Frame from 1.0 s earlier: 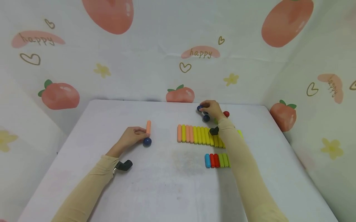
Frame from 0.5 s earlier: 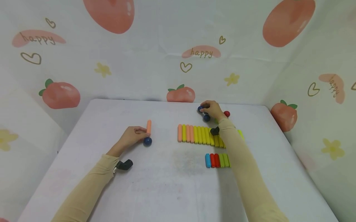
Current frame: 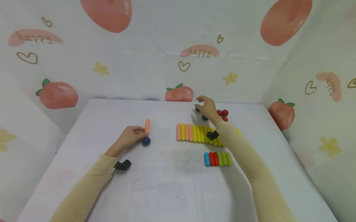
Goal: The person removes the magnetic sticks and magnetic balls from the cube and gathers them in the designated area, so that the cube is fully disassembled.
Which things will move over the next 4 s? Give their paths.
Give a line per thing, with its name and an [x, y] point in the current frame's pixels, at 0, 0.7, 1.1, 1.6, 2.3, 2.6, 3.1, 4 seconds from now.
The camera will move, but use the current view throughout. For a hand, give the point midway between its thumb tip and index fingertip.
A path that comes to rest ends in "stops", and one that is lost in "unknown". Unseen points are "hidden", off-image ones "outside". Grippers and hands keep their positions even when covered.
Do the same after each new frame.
peach magnetic stick: [147, 127] [151, 125] [159, 129] [159, 126] [167, 127] [172, 130] [175, 132] [174, 134]
dark blue magnetic ball: [146, 141] [152, 141] [159, 144] [162, 145] [189, 124] [196, 115] stops
left hand: [144, 132] [150, 132] [159, 134] [159, 128] [166, 128] [170, 130] stops
right hand: [194, 103] [154, 142] [159, 144] [162, 146] [186, 123] [194, 116] stops

